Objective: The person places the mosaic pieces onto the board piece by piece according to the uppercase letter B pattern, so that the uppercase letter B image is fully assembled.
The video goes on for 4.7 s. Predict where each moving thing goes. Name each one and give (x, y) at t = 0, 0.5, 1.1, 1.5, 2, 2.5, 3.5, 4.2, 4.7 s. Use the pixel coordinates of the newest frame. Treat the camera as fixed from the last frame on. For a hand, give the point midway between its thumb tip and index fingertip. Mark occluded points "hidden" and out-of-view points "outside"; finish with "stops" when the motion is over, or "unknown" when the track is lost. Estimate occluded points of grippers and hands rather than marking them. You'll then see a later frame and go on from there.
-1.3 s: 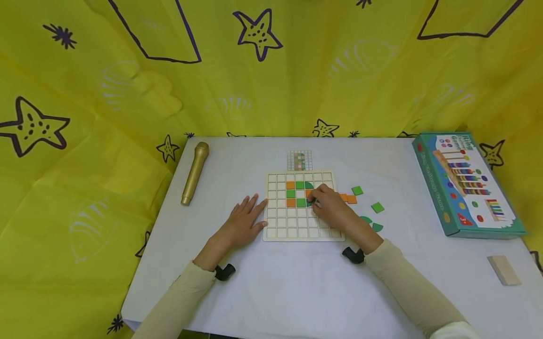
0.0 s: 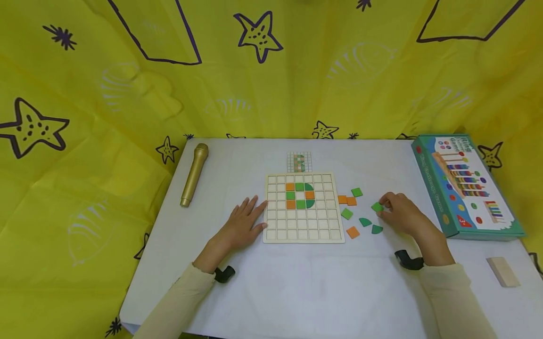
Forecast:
green square tile: (378, 207) (375, 204) (365, 205) (347, 206) (311, 212) (293, 214) stops
right hand: (384, 210) (380, 206) (370, 206) (352, 206) (314, 212) (297, 220) (314, 208) (357, 203) (355, 203)

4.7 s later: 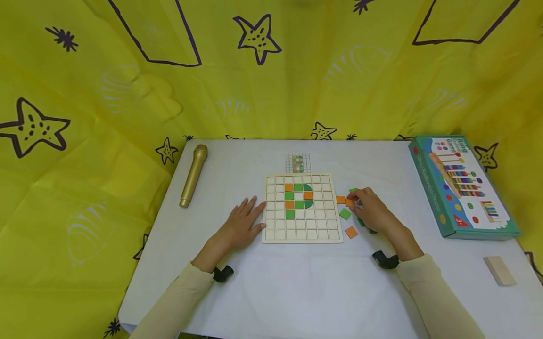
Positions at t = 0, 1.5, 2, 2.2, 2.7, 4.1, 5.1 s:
orange square tile: (350, 202) (301, 211) stops
dark green quarter-circle tile: (372, 231) (372, 231) (372, 231) (372, 231) hidden (375, 223) (362, 210)
right hand: (353, 203) (303, 217) (304, 219) (304, 219) (347, 210) (378, 225) (364, 211)

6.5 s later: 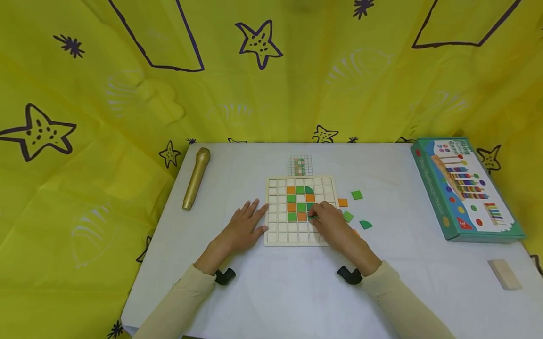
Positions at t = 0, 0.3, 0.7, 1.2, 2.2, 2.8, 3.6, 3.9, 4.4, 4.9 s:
orange square tile: (343, 202) (343, 202) (343, 202) (343, 202) (342, 202) (317, 212) (292, 225) stops
right hand: (314, 221) (313, 221) (315, 220) (327, 210) (346, 201) (322, 212) (296, 230) (296, 230) (321, 213) (358, 195)

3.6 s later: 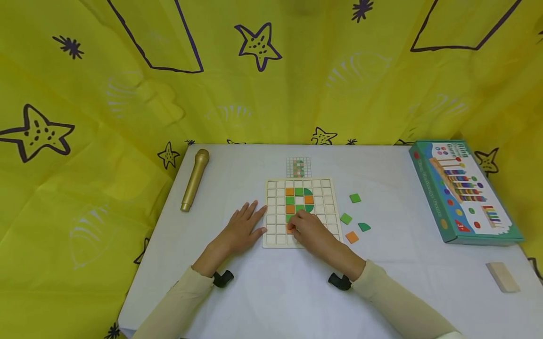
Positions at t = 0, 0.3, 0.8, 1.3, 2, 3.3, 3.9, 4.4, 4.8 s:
green square tile: (355, 198) (355, 198) (355, 198) (354, 197) (345, 199) (312, 228) stops
right hand: (294, 232) (294, 232) (319, 215) (357, 197) (348, 199) (318, 233) (344, 221) stops

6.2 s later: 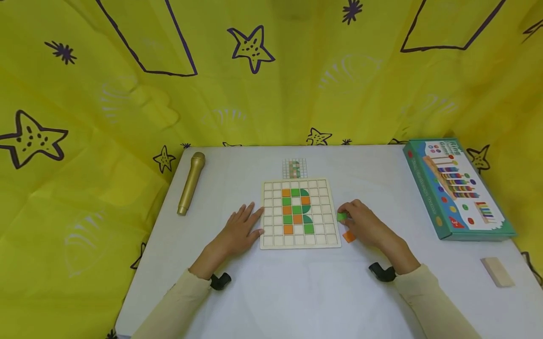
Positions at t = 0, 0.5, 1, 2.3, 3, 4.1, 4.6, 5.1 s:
green square tile: (342, 217) (307, 226) (291, 242) stops
orange square tile: (348, 236) (348, 236) (348, 236) (348, 236) (349, 236) (341, 229) (308, 234) (301, 237)
right hand: (344, 218) (311, 228) (293, 245) (294, 246) (352, 237) (346, 231) (314, 238) (306, 243)

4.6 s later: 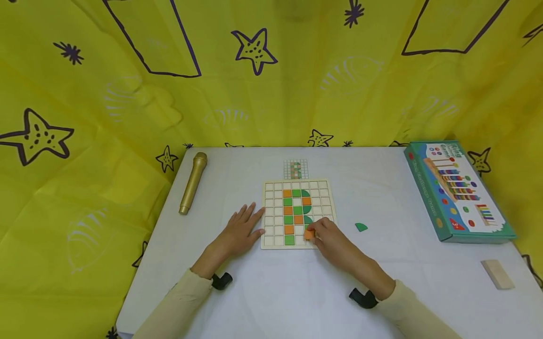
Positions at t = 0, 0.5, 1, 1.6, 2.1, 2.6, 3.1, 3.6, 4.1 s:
dark green quarter-circle tile: (361, 227) (361, 227) (361, 227) (361, 226) (361, 225) (358, 228) (353, 234) (346, 234) hidden
right hand: (314, 238) (307, 244) (304, 246) (341, 227) (358, 229) (359, 233) (355, 238) (348, 238) unknown

